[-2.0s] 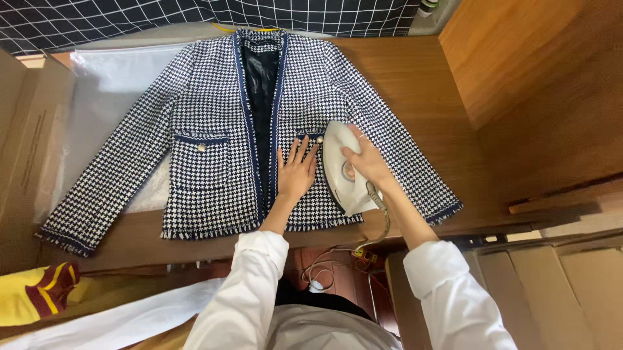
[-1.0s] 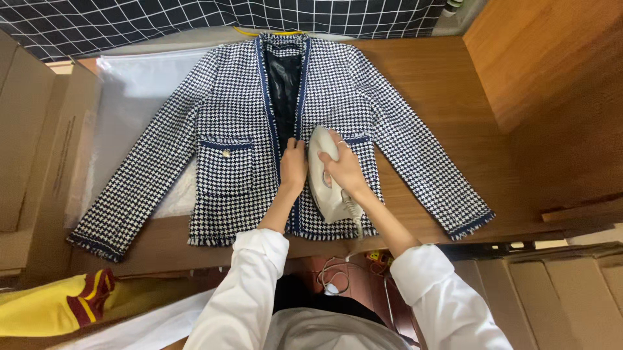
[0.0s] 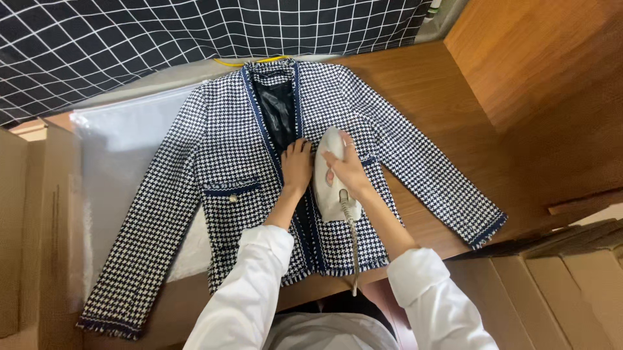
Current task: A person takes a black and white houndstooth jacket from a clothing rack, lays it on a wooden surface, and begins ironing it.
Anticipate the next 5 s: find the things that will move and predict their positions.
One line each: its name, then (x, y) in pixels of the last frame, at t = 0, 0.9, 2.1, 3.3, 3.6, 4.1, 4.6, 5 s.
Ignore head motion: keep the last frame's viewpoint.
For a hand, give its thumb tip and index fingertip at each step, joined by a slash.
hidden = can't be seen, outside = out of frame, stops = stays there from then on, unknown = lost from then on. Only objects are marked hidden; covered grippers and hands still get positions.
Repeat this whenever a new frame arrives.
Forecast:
white corded clothes iron: (336, 176) (338, 140) (326, 110) (386, 109) (380, 102) (402, 120) (399, 110) (384, 92)
left hand: (307, 157)/(310, 145) (307, 133)/(310, 134) (298, 137)/(297, 117) (349, 111)/(343, 96) stops
right hand: (325, 152)/(339, 135) (326, 115)/(334, 100) (311, 86)/(322, 69) (376, 84)/(372, 75) (370, 75)/(369, 68) (392, 92)/(392, 83) (387, 85)/(384, 76) (373, 66)/(373, 57)

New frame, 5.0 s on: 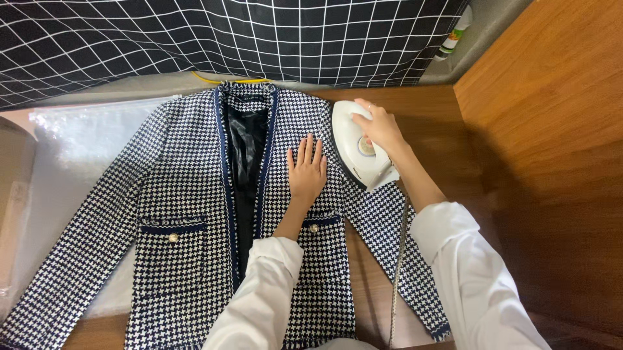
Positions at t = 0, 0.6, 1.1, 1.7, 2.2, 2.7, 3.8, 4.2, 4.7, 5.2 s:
white corded clothes iron: (362, 145) (390, 193) (369, 221) (386, 253) (379, 226) (413, 286) outside outside outside outside
left hand: (325, 157)/(321, 140) (323, 157)/(320, 140) (340, 189)/(338, 178) (353, 196)/(349, 179) (353, 199)/(350, 179) (357, 200)/(350, 181) (400, 255)/(400, 235) (401, 255)/(395, 235) outside/(368, 339) outside
right hand: (352, 115)/(357, 103) (385, 163)/(389, 150) (362, 191)/(372, 176) (388, 234)/(406, 205) (383, 201)/(404, 180) (418, 265)/(440, 241) (465, 332)/(478, 296) outside/(511, 335) outside/(393, 313) (267, 326)/(254, 310)

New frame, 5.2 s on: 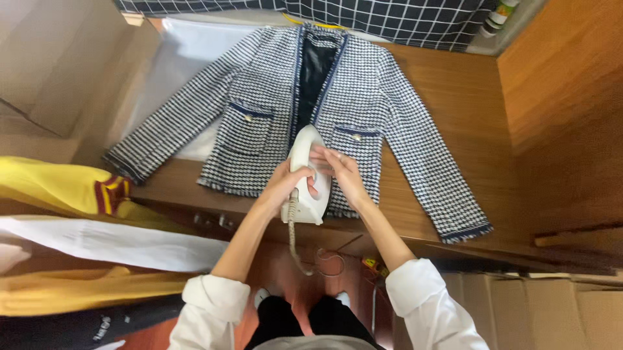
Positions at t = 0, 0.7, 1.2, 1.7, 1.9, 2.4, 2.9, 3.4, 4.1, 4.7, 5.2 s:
white corded clothes iron: (308, 177) (259, 148) (268, 131) (272, 122) (273, 117) (240, 154) (199, 165) (193, 151) (199, 138) (200, 109) (205, 116)
left hand: (316, 172)/(313, 173) (272, 144)/(273, 147) (283, 123)/(283, 127) (287, 110)/(285, 116) (287, 107)/(287, 113) (253, 148)/(252, 155) (213, 158)/(216, 163) (207, 141)/(208, 148) (209, 136)/(206, 140) (205, 109)/(203, 114) (216, 110)/(214, 117)
right hand: (324, 151)/(314, 147) (303, 166)/(304, 153) (313, 148)/(314, 145) (311, 132)/(306, 123) (307, 134)/(304, 124) (273, 144)/(275, 136) (268, 154)/(265, 142) (268, 157)/(264, 143) (265, 135)/(269, 123) (262, 126)/(268, 118) (267, 132)/(267, 117)

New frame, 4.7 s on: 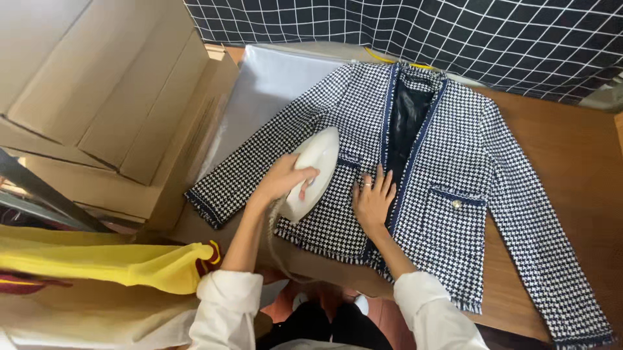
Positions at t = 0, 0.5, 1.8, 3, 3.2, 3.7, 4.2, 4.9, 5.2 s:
white corded clothes iron: (311, 174) (308, 176) (362, 191) (367, 121) (369, 117) (375, 95) (374, 91) (355, 100) (369, 129)
left hand: (317, 176)/(312, 179) (321, 172)/(317, 178) (379, 183)/(375, 188) (381, 115)/(378, 121) (382, 112)/(379, 120) (389, 90)/(382, 100) (391, 84)/(383, 93) (374, 91)/(366, 99) (381, 118)/(376, 126)
right hand: (357, 183)/(365, 175) (360, 189)/(362, 173) (398, 176)/(387, 165) (389, 134)/(390, 132) (391, 133)/(392, 129) (383, 142)/(387, 128) (381, 142)/(381, 135) (382, 141)/(384, 131) (397, 136)/(394, 131)

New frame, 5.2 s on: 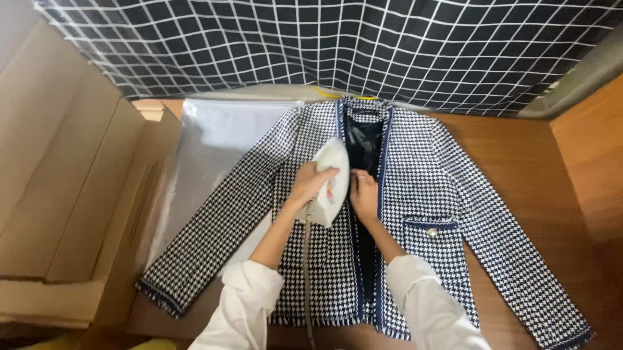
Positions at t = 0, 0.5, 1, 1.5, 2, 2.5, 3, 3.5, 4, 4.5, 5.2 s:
white corded clothes iron: (325, 183) (303, 190) (277, 192) (275, 147) (273, 143) (236, 165) (227, 176) (225, 198) (198, 238) (177, 277) (162, 301)
left hand: (335, 171)/(332, 177) (322, 179)/(317, 186) (290, 176)/(282, 176) (279, 142)/(277, 144) (282, 136)/(278, 144) (244, 157)/(240, 169) (235, 165)/(237, 172) (235, 189)/(239, 195) (203, 229)/(208, 232) (196, 259)/(198, 258) (171, 285)/(178, 287)
right hand: (354, 177)/(350, 172) (346, 188)/(343, 182) (345, 187)/(345, 186) (309, 167)/(303, 158) (304, 167)/(304, 154) (303, 169)/(301, 154) (284, 173)/(282, 159) (263, 183)/(267, 165) (259, 192)/(260, 174) (242, 222)/(235, 205) (227, 239)/(217, 225)

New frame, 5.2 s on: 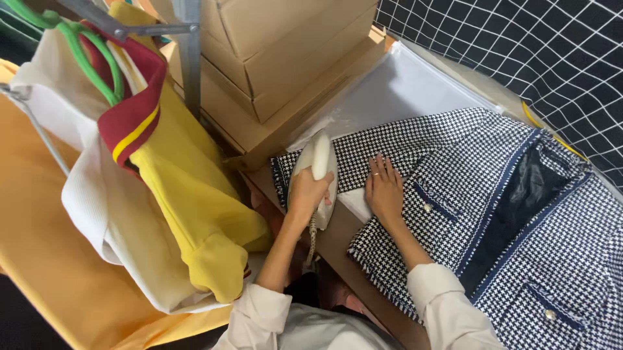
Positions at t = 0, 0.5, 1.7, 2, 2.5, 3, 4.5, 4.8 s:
white corded clothes iron: (313, 181) (306, 193) outside outside outside outside outside outside
left hand: (330, 175)/(326, 181) (336, 183)/(325, 185) (615, 321)/(606, 323) (609, 322)/(600, 320) (598, 296)/(593, 302) (611, 294)/(604, 301) (492, 156)/(488, 154) (478, 131)/(484, 126)
right hand: (370, 176)/(369, 160) (371, 184)/(370, 172) outside outside outside outside (616, 277)/outside (604, 241)/(611, 230)

